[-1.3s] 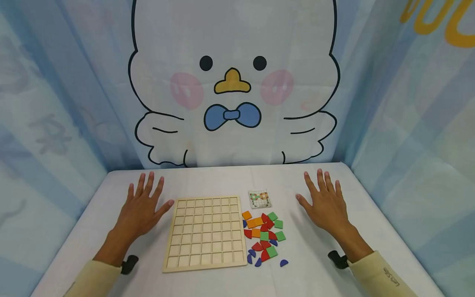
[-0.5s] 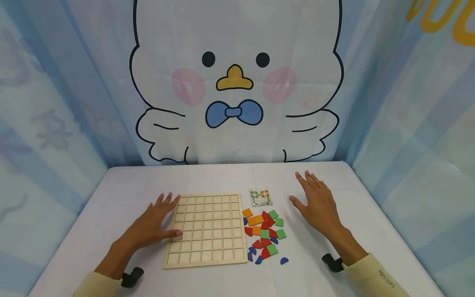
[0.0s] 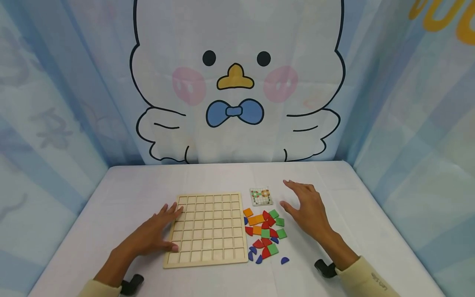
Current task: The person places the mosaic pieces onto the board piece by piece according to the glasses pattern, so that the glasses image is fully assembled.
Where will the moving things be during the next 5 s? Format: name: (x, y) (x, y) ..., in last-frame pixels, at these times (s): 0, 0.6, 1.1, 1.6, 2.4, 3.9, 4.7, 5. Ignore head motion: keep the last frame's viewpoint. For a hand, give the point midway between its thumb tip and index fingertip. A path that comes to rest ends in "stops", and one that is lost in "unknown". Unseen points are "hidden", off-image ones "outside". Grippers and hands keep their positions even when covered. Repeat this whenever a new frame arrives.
orange square tile: (259, 219) (259, 219) (259, 219) (259, 219) (258, 218) (249, 214) (236, 213) (236, 213)
right hand: (284, 191) (273, 196) (265, 203) (260, 212) (258, 216) (248, 209) (236, 209) (235, 209)

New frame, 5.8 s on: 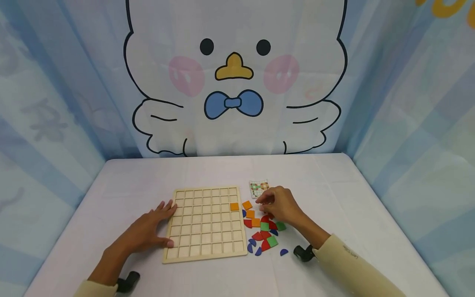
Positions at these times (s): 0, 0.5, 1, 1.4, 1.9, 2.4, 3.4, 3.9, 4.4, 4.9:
red quarter-circle tile: (266, 209) (266, 209) (266, 209) (268, 209) (255, 203) (236, 197) stops
right hand: (259, 205) (262, 207) (265, 209) (267, 210) (256, 203) (239, 196) (235, 197) (244, 199) (252, 207) (250, 212)

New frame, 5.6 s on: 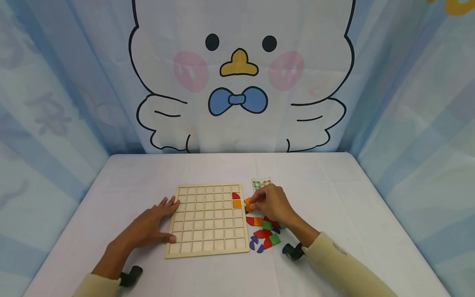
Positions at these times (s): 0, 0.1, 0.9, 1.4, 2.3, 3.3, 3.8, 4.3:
orange square tile: (249, 208) (246, 205) (232, 194) (227, 196) stops
red quarter-circle tile: (250, 221) (250, 221) (250, 221) (250, 221) (250, 221) (250, 220) (250, 214) (237, 202)
right hand: (251, 204) (248, 202) (233, 191) (229, 192) (243, 197) (249, 219) (250, 214) (237, 198)

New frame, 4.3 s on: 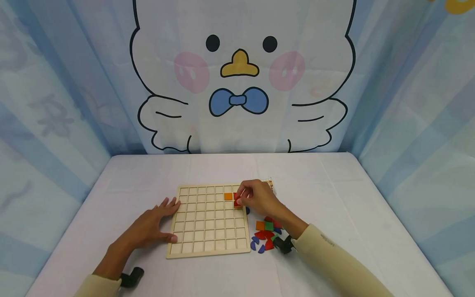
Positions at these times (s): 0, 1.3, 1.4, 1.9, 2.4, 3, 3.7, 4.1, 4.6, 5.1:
red quarter-circle tile: (237, 203) (220, 197) stops
orange square tile: (249, 202) (249, 202) (249, 202) (249, 202) (250, 202) (251, 202) (224, 199) (219, 203) stops
right hand: (238, 199) (222, 193) (222, 192) (243, 192) (250, 200) (251, 199) (226, 196) (221, 199) (222, 201) (228, 203)

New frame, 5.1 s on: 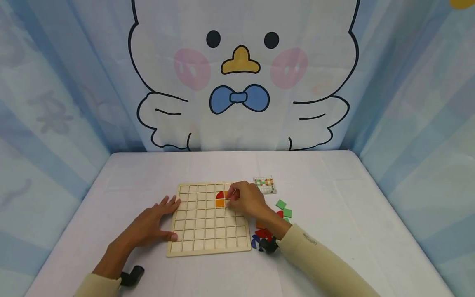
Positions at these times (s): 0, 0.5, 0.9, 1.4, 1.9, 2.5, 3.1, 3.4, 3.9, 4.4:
red quarter-circle tile: (269, 217) (269, 217) (269, 217) (269, 217) (269, 214) (253, 209) (233, 211) (226, 210) (220, 210) (220, 211)
right hand: (229, 201) (248, 203) (264, 210) (270, 217) (267, 216) (253, 209) (233, 210) (226, 209) stops

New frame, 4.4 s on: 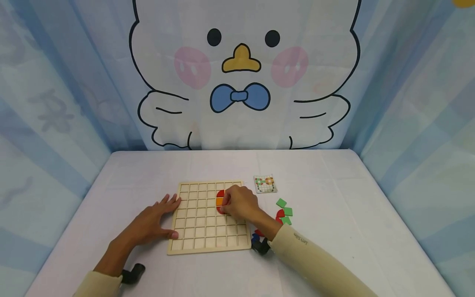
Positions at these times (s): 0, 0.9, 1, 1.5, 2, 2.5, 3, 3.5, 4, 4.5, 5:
orange square tile: (260, 223) (260, 223) (260, 223) (260, 223) (261, 220) (258, 219) (255, 218) (240, 211) (230, 210) stops
right hand: (224, 208) (232, 205) (236, 205) (256, 216) (260, 221) (258, 219) (255, 216) (241, 207) (233, 206) (232, 209) (246, 212)

